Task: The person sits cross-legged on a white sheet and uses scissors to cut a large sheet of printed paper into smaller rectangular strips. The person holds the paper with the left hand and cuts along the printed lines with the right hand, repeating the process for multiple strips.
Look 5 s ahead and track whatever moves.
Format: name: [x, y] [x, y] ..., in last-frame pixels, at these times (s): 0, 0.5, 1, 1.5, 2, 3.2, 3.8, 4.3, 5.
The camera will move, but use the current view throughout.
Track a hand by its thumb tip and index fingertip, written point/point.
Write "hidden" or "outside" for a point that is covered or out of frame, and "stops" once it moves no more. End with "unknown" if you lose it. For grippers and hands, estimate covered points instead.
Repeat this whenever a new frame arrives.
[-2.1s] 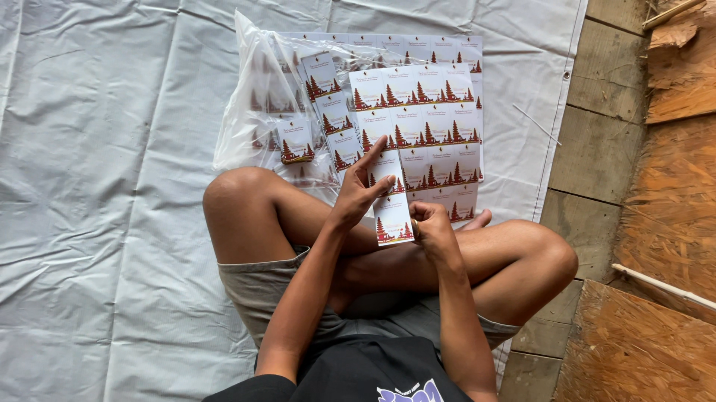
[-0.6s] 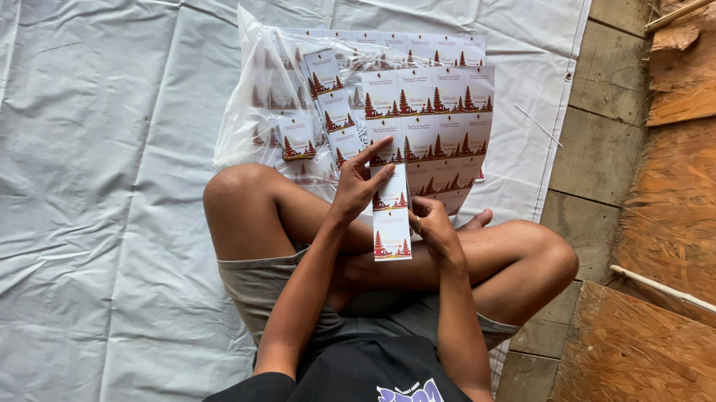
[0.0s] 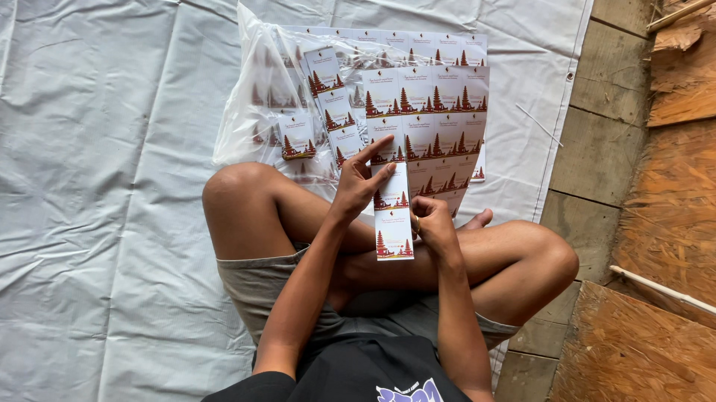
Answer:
printed sheet of temple labels: [436, 138] [433, 139] [436, 143] [444, 151] [440, 151] [437, 152] [436, 148] [437, 144] [444, 149]
narrow printed paper strip: [389, 179] [390, 178] [391, 180] [389, 194] [389, 195] [391, 195] [392, 194] [390, 190] [392, 212]
right hand: [395, 208]/[402, 216] [393, 212]/[404, 219] [388, 217]/[400, 221] [389, 212]/[391, 213] [390, 209]/[398, 219] [393, 206]/[399, 217] [394, 210]/[405, 220] [397, 211]/[406, 221] [395, 211]/[390, 203]

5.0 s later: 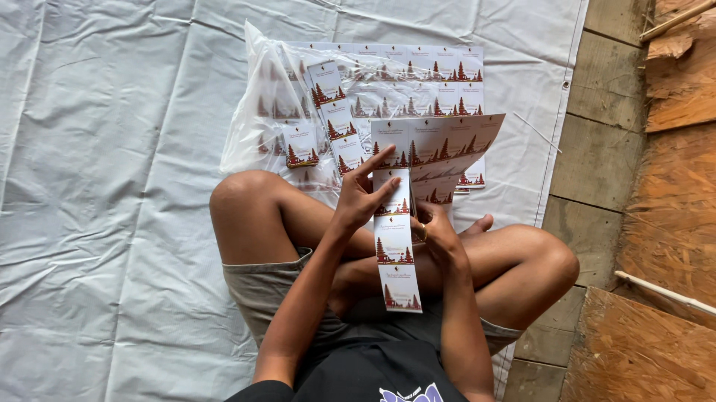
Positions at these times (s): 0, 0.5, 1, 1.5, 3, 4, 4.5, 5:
metal scissors: [415, 212] [416, 214] [416, 214] [418, 222] [414, 228] [419, 230] [419, 227] [421, 204]
printed sheet of temple labels: [442, 154] [444, 158] [444, 156] hidden [441, 160] [445, 166] [439, 166] [424, 154]
narrow printed paper strip: [393, 217] [393, 221] [396, 219] hidden [392, 222] [398, 234] [398, 227] [396, 225]
right hand: [395, 215]/[391, 207] [395, 221]/[391, 205] [393, 218]/[394, 209] [396, 215]/[398, 211] [398, 223]/[409, 230] [386, 218]/[399, 223] [394, 218]/[407, 227] [405, 215]/[414, 224]

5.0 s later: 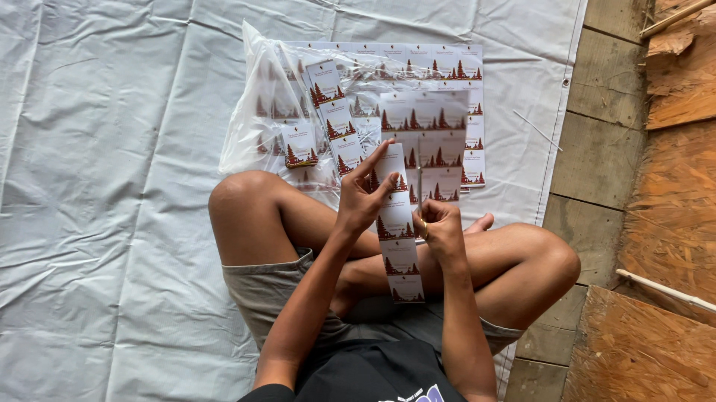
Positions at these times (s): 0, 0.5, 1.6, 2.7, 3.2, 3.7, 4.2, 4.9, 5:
metal scissors: [421, 204] [438, 185] [446, 180] [452, 188] [464, 188] [458, 185] [432, 205] [405, 210] [408, 209]
printed sheet of temple labels: [425, 148] [425, 148] [425, 148] [425, 148] [429, 145] [431, 148] [427, 140] [406, 112] [407, 113]
narrow printed paper strip: [396, 226] [375, 217] [347, 134] [351, 145] stops
left hand: [399, 177]/[385, 139] [371, 171]/[357, 125] [339, 103]/[338, 82] [411, 214]/[408, 181] [406, 196]/[403, 170] [411, 191]/[402, 156] [404, 187]/[398, 150] [386, 167]/[384, 138] [397, 165]/[383, 137]
right hand: [405, 215]/[414, 224] [412, 199]/[412, 205] [420, 185]/[418, 195] [427, 190]/[422, 194] [443, 183]/[431, 189] [431, 189]/[426, 193] [418, 203]/[414, 209] [390, 218]/[394, 234] [392, 215]/[394, 233]

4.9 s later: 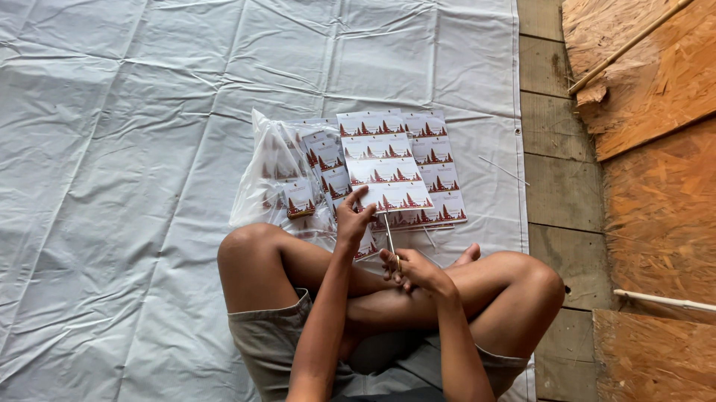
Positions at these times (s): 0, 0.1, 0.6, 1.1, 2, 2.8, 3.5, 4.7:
printed sheet of temple labels: [381, 162] [383, 162] [388, 164] [390, 165] [389, 168] [392, 168] [396, 169] [400, 179]
left hand: [372, 209]/[367, 186] [380, 206]/[366, 186] [387, 213]/[370, 186] [386, 215]/[371, 187] [386, 215]/[370, 191] [389, 216]/[374, 194] [379, 199]/[369, 190] [382, 213]/[376, 199]
right hand: [378, 251]/[385, 269] [379, 248]/[385, 268] [382, 244]/[389, 265] [383, 242]/[390, 264] [385, 247]/[395, 265] [384, 248]/[398, 264] [381, 253]/[395, 268] [387, 236]/[388, 261]

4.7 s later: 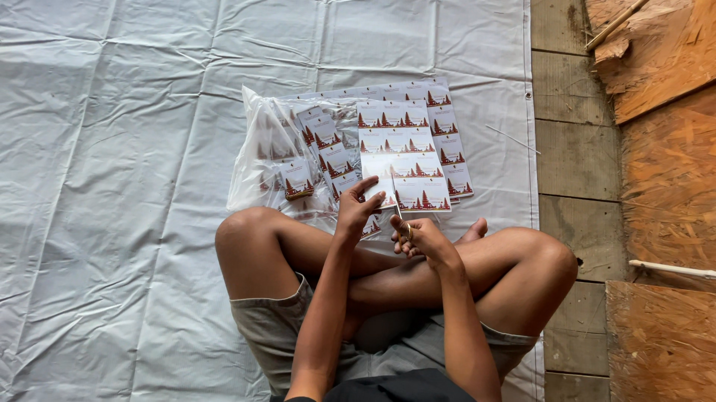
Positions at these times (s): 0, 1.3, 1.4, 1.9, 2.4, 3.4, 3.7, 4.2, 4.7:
metal scissors: [401, 216] [402, 220] [402, 221] [402, 224] [403, 215] [406, 222] [404, 224] [403, 219] [406, 231]
printed sheet of temple labels: [401, 155] [401, 157] [401, 157] [404, 158] [403, 163] [401, 170] [401, 169] [405, 173] [395, 169]
left hand: [383, 191]/[376, 177] [384, 193]/[376, 179] [383, 192]/[377, 179] [387, 187]/[380, 173] [386, 186]/[377, 168] [388, 199]/[378, 172] [386, 198]/[377, 173] [383, 201]/[377, 173] [389, 205]/[378, 173]
right hand: [389, 215]/[391, 241] [387, 222]/[398, 239] [386, 223]/[398, 240] [384, 227]/[399, 243] [393, 217]/[394, 242] [393, 217]/[398, 244] [392, 216]/[398, 242] [393, 219]/[392, 243] [387, 231]/[390, 242]

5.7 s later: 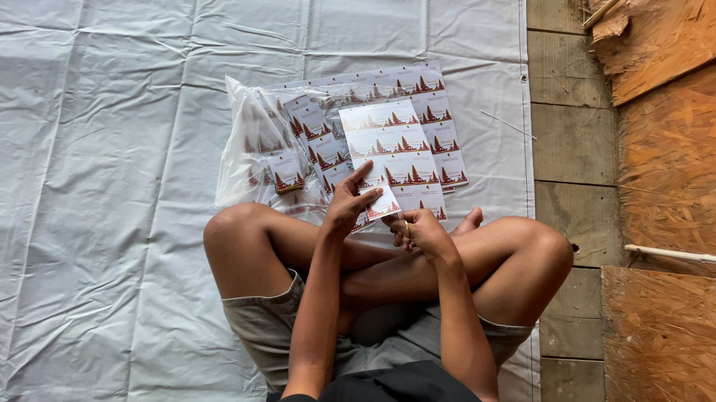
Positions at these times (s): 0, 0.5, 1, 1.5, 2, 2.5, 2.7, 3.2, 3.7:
printed sheet of temple labels: [392, 157] [391, 158] [393, 157] [385, 165] [397, 170] stops
left hand: [384, 194]/[371, 162] [383, 195]/[370, 164] [382, 194]/[369, 164] [369, 178]/[354, 150] [378, 192]/[364, 159] stops
right hand: [384, 220]/[393, 232] [382, 220]/[394, 232] [382, 220]/[399, 233] [379, 234]/[392, 239] [385, 227]/[390, 235] stops

